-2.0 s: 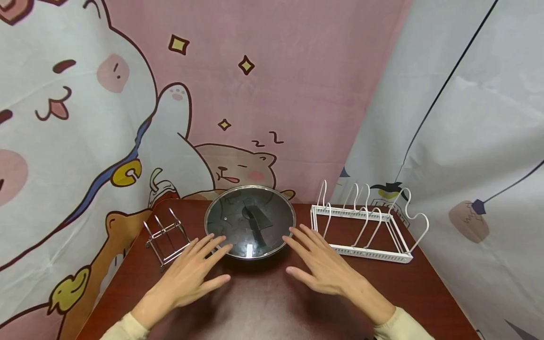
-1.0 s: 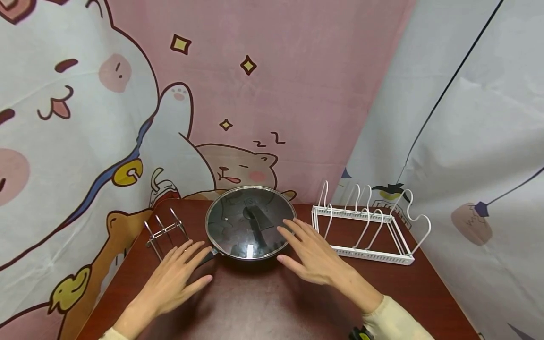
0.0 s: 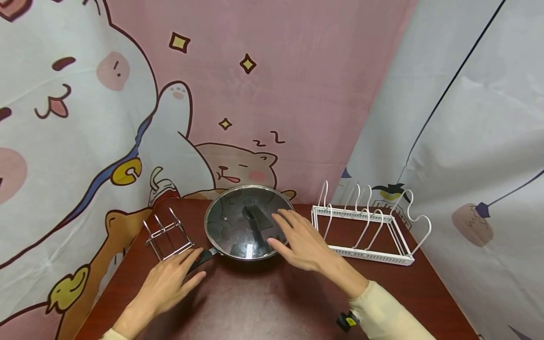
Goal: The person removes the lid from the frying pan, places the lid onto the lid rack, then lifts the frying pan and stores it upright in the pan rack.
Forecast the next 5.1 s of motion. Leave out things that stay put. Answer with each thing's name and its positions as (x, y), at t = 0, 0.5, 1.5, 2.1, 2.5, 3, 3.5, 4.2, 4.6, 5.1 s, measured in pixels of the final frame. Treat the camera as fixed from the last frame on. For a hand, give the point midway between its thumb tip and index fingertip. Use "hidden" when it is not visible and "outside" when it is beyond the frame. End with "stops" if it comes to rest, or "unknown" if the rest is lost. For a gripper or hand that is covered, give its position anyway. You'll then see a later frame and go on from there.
right hand: (277, 228) (273, 221) (265, 213) (262, 211) (260, 210) (257, 209) (255, 211) (252, 217) stops

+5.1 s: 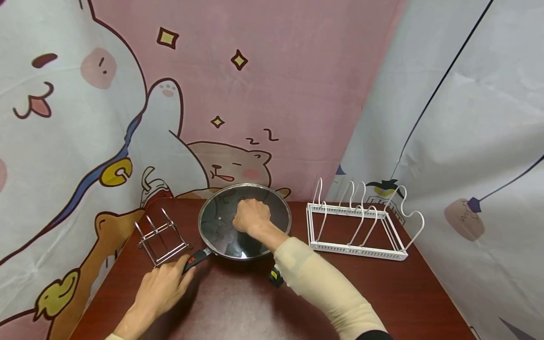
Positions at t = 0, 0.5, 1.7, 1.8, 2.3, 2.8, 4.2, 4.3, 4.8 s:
right hand: (247, 216) (249, 218) (249, 220) (248, 220) (249, 220) (250, 219) (256, 220) stops

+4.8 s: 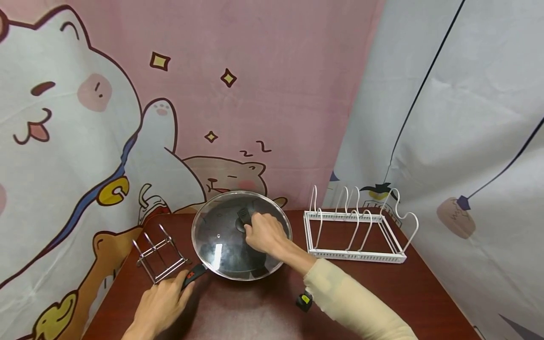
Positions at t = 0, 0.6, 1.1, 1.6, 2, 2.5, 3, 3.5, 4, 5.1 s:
glass lid with black handle: (241, 234) (241, 236) (241, 237) (242, 235) (242, 234) (240, 231) (239, 229) (240, 225) (241, 223) (243, 217)
right hand: (255, 230) (257, 231) (259, 226) (262, 225) (264, 225) (265, 222) (265, 219) (266, 218) (266, 218) (269, 214)

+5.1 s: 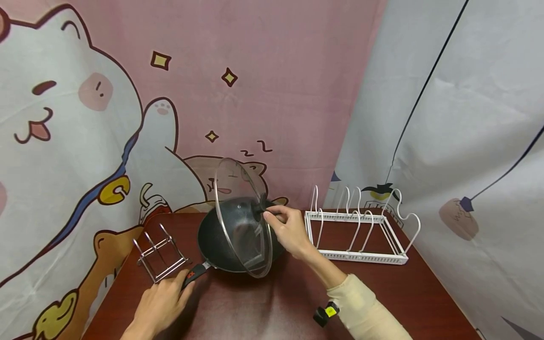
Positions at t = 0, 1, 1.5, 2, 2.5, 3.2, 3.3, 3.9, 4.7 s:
glass lid with black handle: (244, 217) (251, 210) (254, 209) stops
left hand: (197, 282) (197, 282) (197, 282) (197, 282) (197, 281) (196, 274) (195, 273) (191, 266) (178, 255)

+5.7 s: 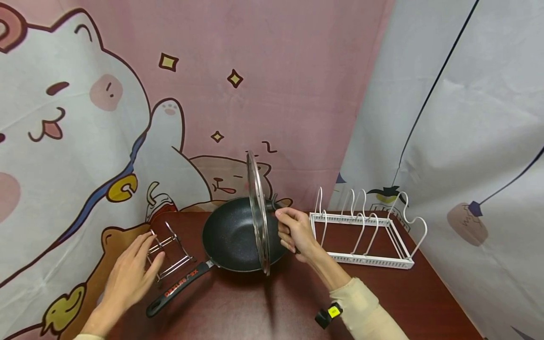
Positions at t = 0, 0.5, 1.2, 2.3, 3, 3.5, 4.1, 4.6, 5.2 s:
glass lid with black handle: (259, 212) (259, 212) (260, 212) (258, 212) (258, 213) (254, 211) (247, 209) (240, 210) (234, 209)
left hand: (165, 244) (156, 244) (153, 248) (155, 252) stops
right hand: (280, 217) (280, 217) (280, 216) (280, 217) (280, 217) (276, 216) (268, 214) (262, 214) (256, 213)

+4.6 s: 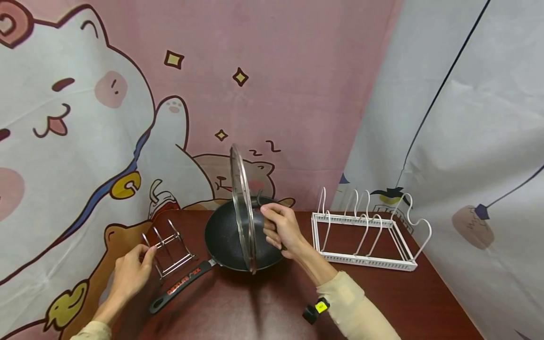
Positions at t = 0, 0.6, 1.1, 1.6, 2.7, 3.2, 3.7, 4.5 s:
glass lid with black handle: (244, 209) (237, 208) (233, 208) (229, 208) (220, 208) (218, 208) (214, 208) (210, 207)
right hand: (266, 213) (259, 212) (255, 213) (251, 212) (242, 211) (239, 211) (236, 211) (231, 209)

